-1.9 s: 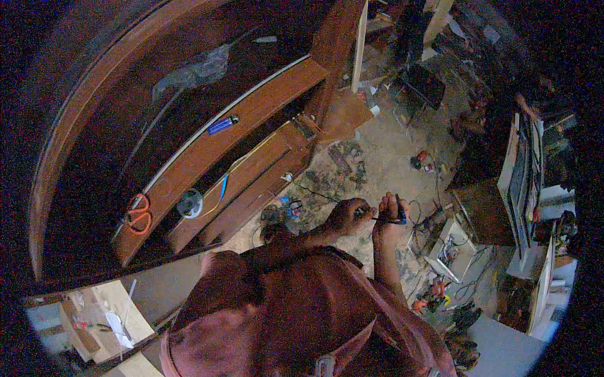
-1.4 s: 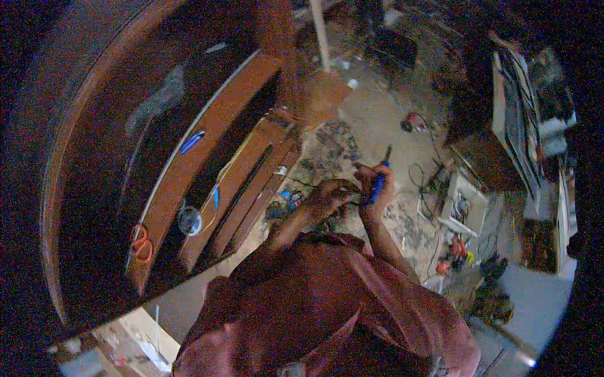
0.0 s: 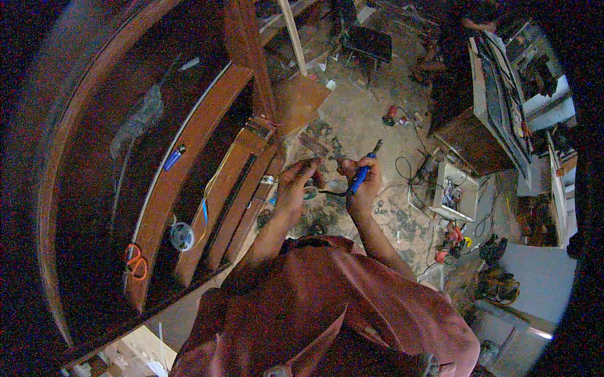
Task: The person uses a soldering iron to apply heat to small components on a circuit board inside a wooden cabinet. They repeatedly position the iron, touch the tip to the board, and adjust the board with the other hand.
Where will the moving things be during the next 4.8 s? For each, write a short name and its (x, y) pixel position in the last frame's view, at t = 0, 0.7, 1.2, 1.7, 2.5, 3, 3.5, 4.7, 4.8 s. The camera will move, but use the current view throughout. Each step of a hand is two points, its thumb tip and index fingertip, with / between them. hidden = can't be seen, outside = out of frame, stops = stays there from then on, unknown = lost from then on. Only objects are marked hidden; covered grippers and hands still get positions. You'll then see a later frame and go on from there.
blue soldering iron: (363, 171) (343, 174) (343, 170) (344, 182) (335, 189) (255, 215) (254, 219) (315, 175) (309, 170)
thin piece of solder wire: hidden hidden hidden hidden (242, 236) (211, 251) (234, 216) (238, 160) hidden
left hand: (310, 163)/(319, 165) (318, 173)/(325, 179) (313, 174)/(323, 172) (320, 190)/(317, 184) (242, 233)/(246, 232) (215, 254)/(221, 257) (237, 228)/(240, 226) (236, 163)/(235, 159) (220, 160)/(212, 157)
right hand: (347, 165)/(359, 163) (331, 173)/(330, 166) (330, 168)/(331, 168) (332, 178)/(329, 178) (321, 190)/(318, 176) (250, 218)/(247, 207) (244, 218)/(247, 216) (309, 179)/(311, 174) (303, 177)/(305, 172)

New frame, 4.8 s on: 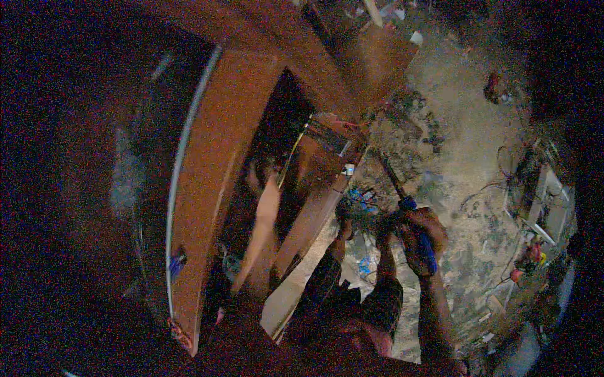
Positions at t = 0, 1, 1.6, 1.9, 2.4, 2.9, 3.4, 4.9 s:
blue soldering iron: (412, 213) (340, 162) (333, 165) (331, 167) (340, 165) hidden hidden (343, 96)
left hand: (272, 169)/(261, 162) (283, 122)/(275, 116) (283, 127)/(275, 121) (281, 125)/(273, 119) (279, 128)/(271, 123) (279, 131)/(271, 126) (279, 134)/(270, 129) (293, 95)/(286, 89)
right hand: (402, 223)/(405, 215) (335, 163)/(327, 149) (324, 177)/(323, 156) (320, 167)/(315, 147) (333, 155)/(325, 141) (337, 156)/(328, 141) (353, 134)/(352, 118) (323, 103)/(333, 103)

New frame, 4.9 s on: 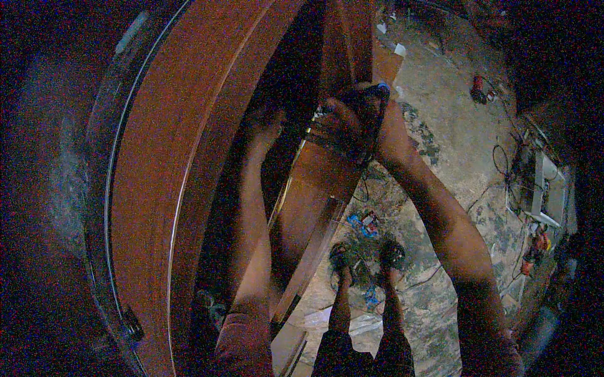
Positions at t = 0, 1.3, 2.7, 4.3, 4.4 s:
blue soldering iron: (361, 96) (385, 75) (387, 77) (389, 73) (389, 72)
left hand: (280, 110)/(270, 104) (288, 99)/(280, 97) (287, 98)/(272, 93) (284, 99)/(263, 91) (284, 99)/(263, 91)
right hand: (335, 106)/(346, 107) (361, 94)/(364, 88) (361, 90)/(363, 83) (359, 79)/(356, 79) (360, 77)/(356, 77)

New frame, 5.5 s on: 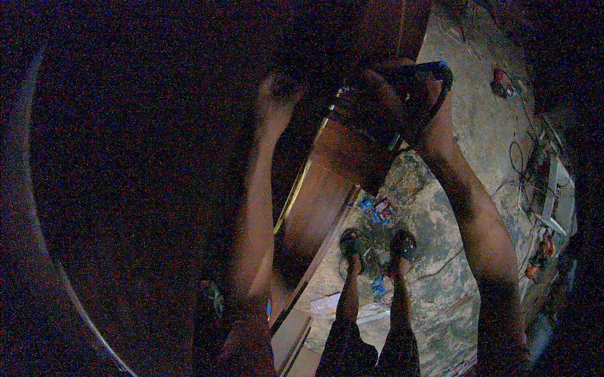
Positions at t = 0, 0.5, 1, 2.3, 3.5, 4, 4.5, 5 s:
left hand: (306, 89)/(286, 78) (316, 91)/(299, 81) (315, 93)/(301, 80) (313, 90)/(309, 85) (288, 81)/(297, 81) (290, 81)/(299, 80) (303, 83)/(306, 81) (318, 91)/(312, 85)
right hand: (374, 82)/(378, 75) (380, 85)/(384, 71) (391, 88)/(396, 66) (384, 91)/(388, 80) (377, 89)/(384, 81) (389, 93)/(392, 85) (383, 90)/(385, 80) (380, 91)/(383, 79)

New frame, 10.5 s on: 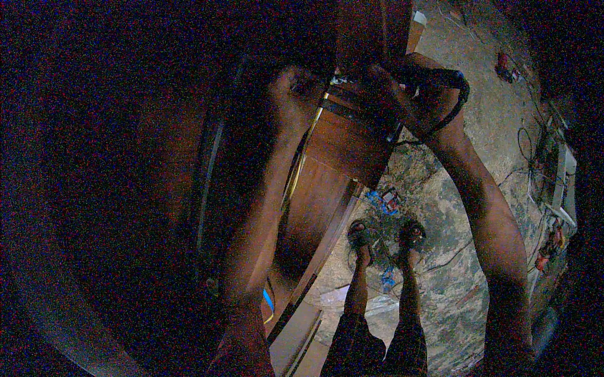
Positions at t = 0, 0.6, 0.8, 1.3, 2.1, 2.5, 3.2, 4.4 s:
blue soldering iron: (417, 76) (416, 77) (416, 78) (415, 79) (408, 81) (444, 98) (496, 266) hidden
thin piece of solder wire: (306, 83) (304, 84) (304, 84) (306, 85) (309, 87) (289, 91) (368, 250) hidden
right hand: (379, 76)/(391, 72) (378, 77)/(389, 71) (380, 80)/(390, 71) (375, 80)/(387, 72) (373, 86)/(386, 80) (411, 87)/(416, 79) (488, 271)/(489, 260) unknown

